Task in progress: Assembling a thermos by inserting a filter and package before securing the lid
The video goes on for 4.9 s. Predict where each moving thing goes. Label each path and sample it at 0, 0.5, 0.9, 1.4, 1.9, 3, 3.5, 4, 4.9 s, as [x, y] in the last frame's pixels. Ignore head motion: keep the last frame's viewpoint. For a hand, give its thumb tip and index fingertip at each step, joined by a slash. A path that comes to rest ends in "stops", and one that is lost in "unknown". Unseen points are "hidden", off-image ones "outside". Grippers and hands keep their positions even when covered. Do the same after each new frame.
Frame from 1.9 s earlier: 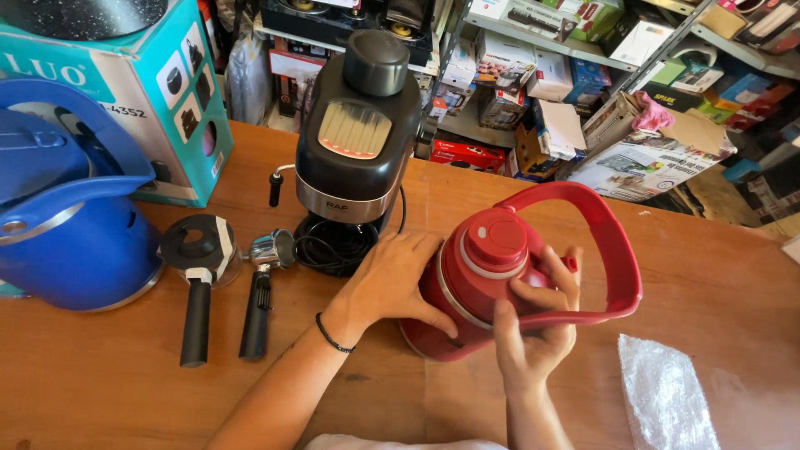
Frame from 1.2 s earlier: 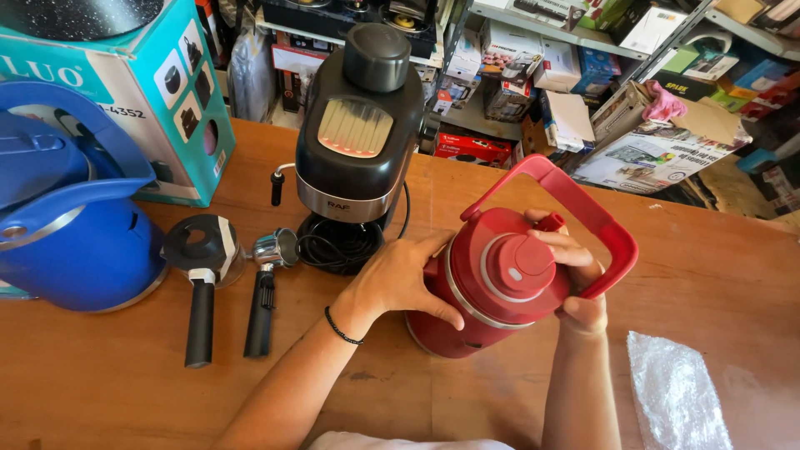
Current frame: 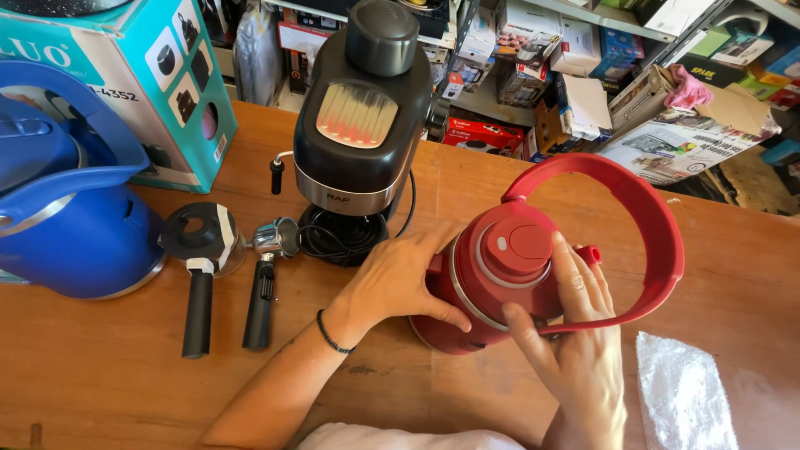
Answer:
red thermos lid with handle: [514, 259] [516, 256] [517, 251] [517, 254] [518, 257] [518, 249] [519, 245] [520, 246] [526, 241]
red thermos body: [452, 315] [464, 317] [462, 315] [464, 315] [468, 318] [464, 313] [458, 315] [459, 313] [470, 305]
left hand: [471, 332]/[470, 229] [491, 351]/[489, 241] [492, 324]/[476, 222] [491, 348]/[475, 220] [496, 350]/[479, 222] [495, 342]/[473, 219] [497, 325]/[471, 226] [471, 295]/[466, 229] [488, 330]/[469, 222]
right hand: [511, 305]/[557, 239] [500, 339]/[537, 268] [460, 306]/[509, 246] [500, 352]/[535, 273] [535, 347]/[554, 272] [488, 320]/[538, 270] [453, 319]/[500, 272] [441, 310]/[495, 264] [494, 304]/[513, 291]

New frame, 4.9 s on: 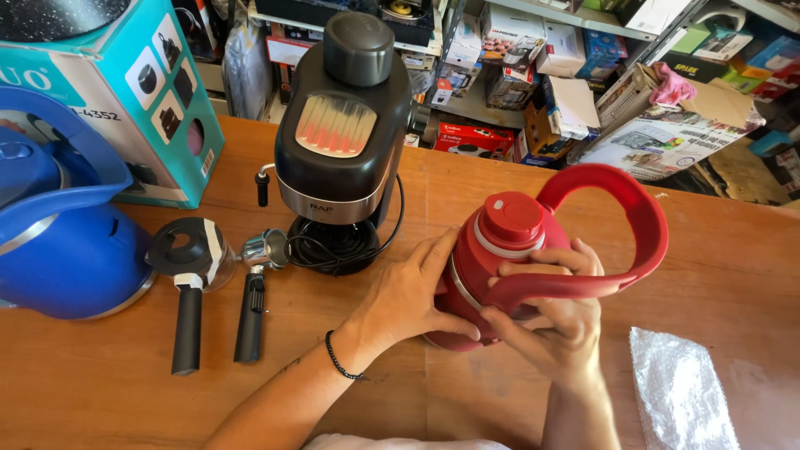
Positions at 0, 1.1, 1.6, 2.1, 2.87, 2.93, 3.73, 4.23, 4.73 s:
red thermos lid with handle: [512, 245] [514, 251] [520, 256] [518, 256] stops
right hand: [483, 310]/[500, 296] [510, 306]/[529, 250] [553, 321]/[554, 274] [611, 303]/[579, 227] [582, 253]/[571, 231] [583, 252]/[573, 229] [683, 293]/[674, 280] [500, 298]/[555, 248] [521, 288]/[538, 258]

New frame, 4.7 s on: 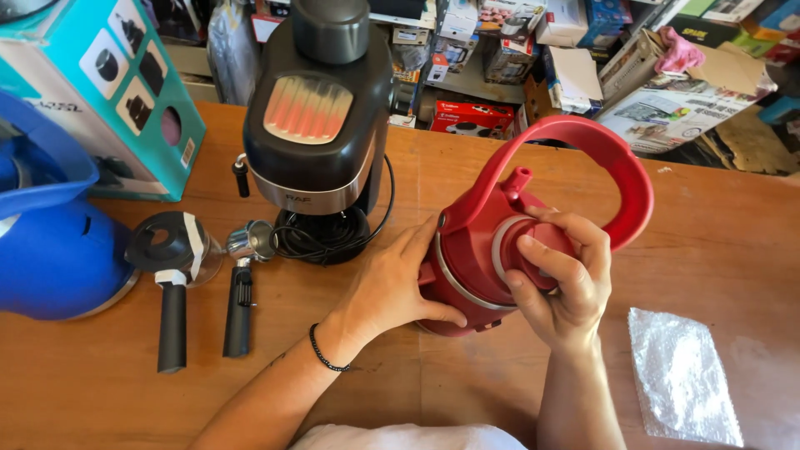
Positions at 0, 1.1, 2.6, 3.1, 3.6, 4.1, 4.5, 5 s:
red thermos lid with handle: [510, 243] [512, 239] [502, 231] [502, 230] [506, 239] [504, 236] [511, 232] [499, 230]
left hand: [466, 325]/[444, 209] [467, 319]/[454, 225] [466, 320]/[435, 211] stops
right hand: [509, 270]/[527, 238] [513, 261]/[558, 209] [459, 298]/[493, 246] [463, 263]/[470, 258] [512, 332]/[511, 285] [498, 284]/[506, 252] [530, 292]/[523, 251] [520, 271]/[500, 244]

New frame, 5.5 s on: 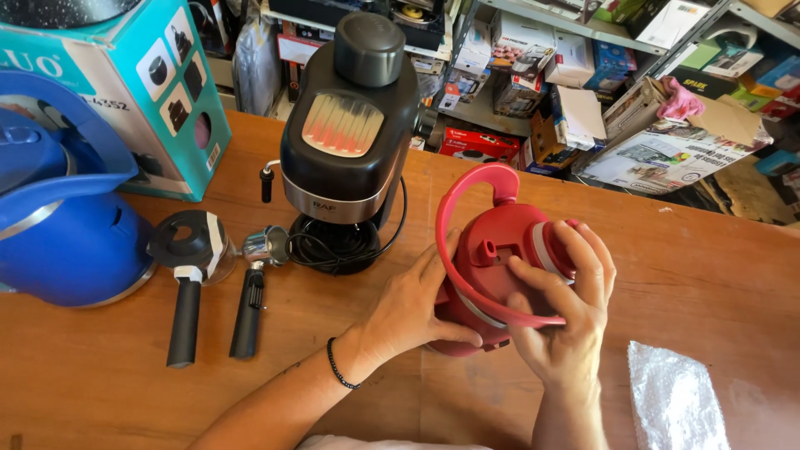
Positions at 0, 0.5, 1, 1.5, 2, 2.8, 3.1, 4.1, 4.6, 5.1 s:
right hand: [516, 292]/[512, 263] [573, 302]/[586, 224] [556, 271]/[568, 226] [547, 303]/[577, 233] [537, 278]/[569, 243] [527, 298]/[566, 246] [513, 293]/[574, 246] [524, 316]/[557, 252] [502, 282]/[531, 243] [505, 314]/[567, 250]

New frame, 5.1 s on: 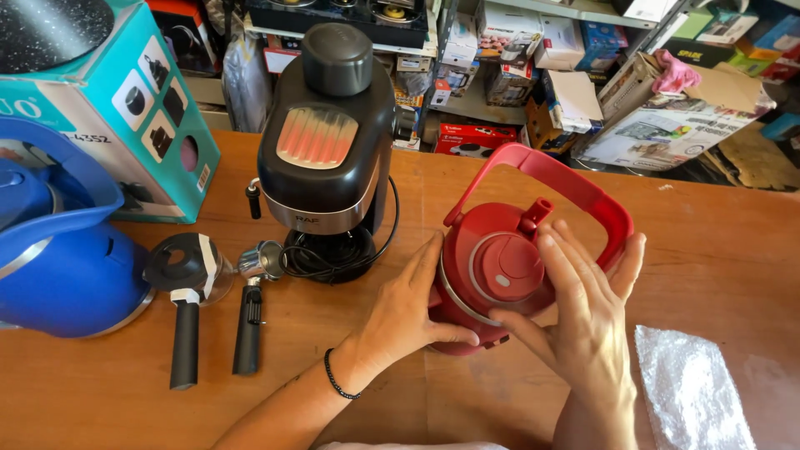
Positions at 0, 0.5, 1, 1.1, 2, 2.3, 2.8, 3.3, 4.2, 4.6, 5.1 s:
red thermos lid with handle: [502, 257] [503, 254] [506, 259] [506, 259] [507, 262] [505, 260] [492, 249] [497, 254] [492, 244] [489, 245] [483, 239]
red thermos body: [460, 319] [460, 317] [465, 319] [465, 320] [468, 321] [465, 320] [461, 312] [463, 317] [461, 306] [459, 308] [455, 302]
left hand: [476, 345]/[439, 234] [480, 343]/[439, 233] [473, 343]/[442, 232] [471, 344]/[445, 231] [471, 347]/[445, 233] [475, 344]/[440, 229] [474, 334]/[432, 223] [469, 337]/[439, 222] [472, 325]/[428, 226] [470, 332]/[431, 221] [470, 327]/[423, 221]
right hand: [488, 310]/[542, 242] [484, 288]/[521, 241] [607, 318]/[654, 218] [588, 321]/[594, 220] [523, 340]/[526, 235] [506, 341]/[523, 227] [469, 311]/[527, 226] [526, 355]/[524, 228] [471, 322]/[533, 223] [506, 320]/[527, 232] [479, 306]/[495, 236]

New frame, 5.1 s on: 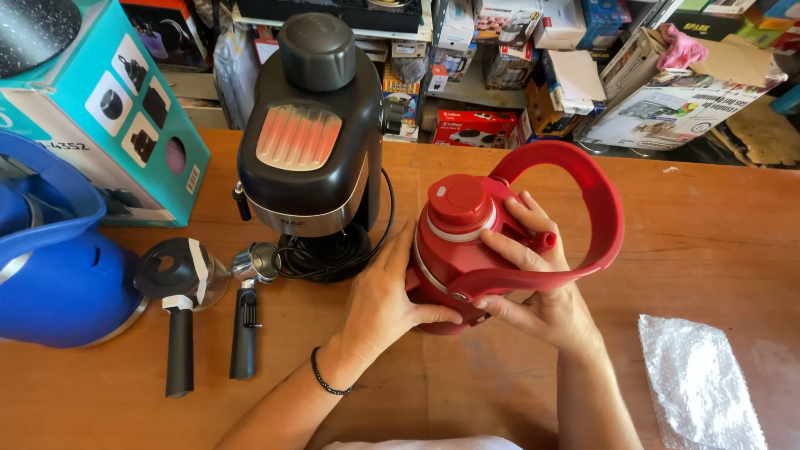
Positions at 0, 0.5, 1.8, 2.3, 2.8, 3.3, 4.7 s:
right hand: [470, 303]/[485, 231] [448, 300]/[491, 220] [469, 325]/[509, 235] [489, 298]/[492, 245] [470, 289]/[487, 250] [508, 312]/[526, 262] [477, 291]/[504, 268]

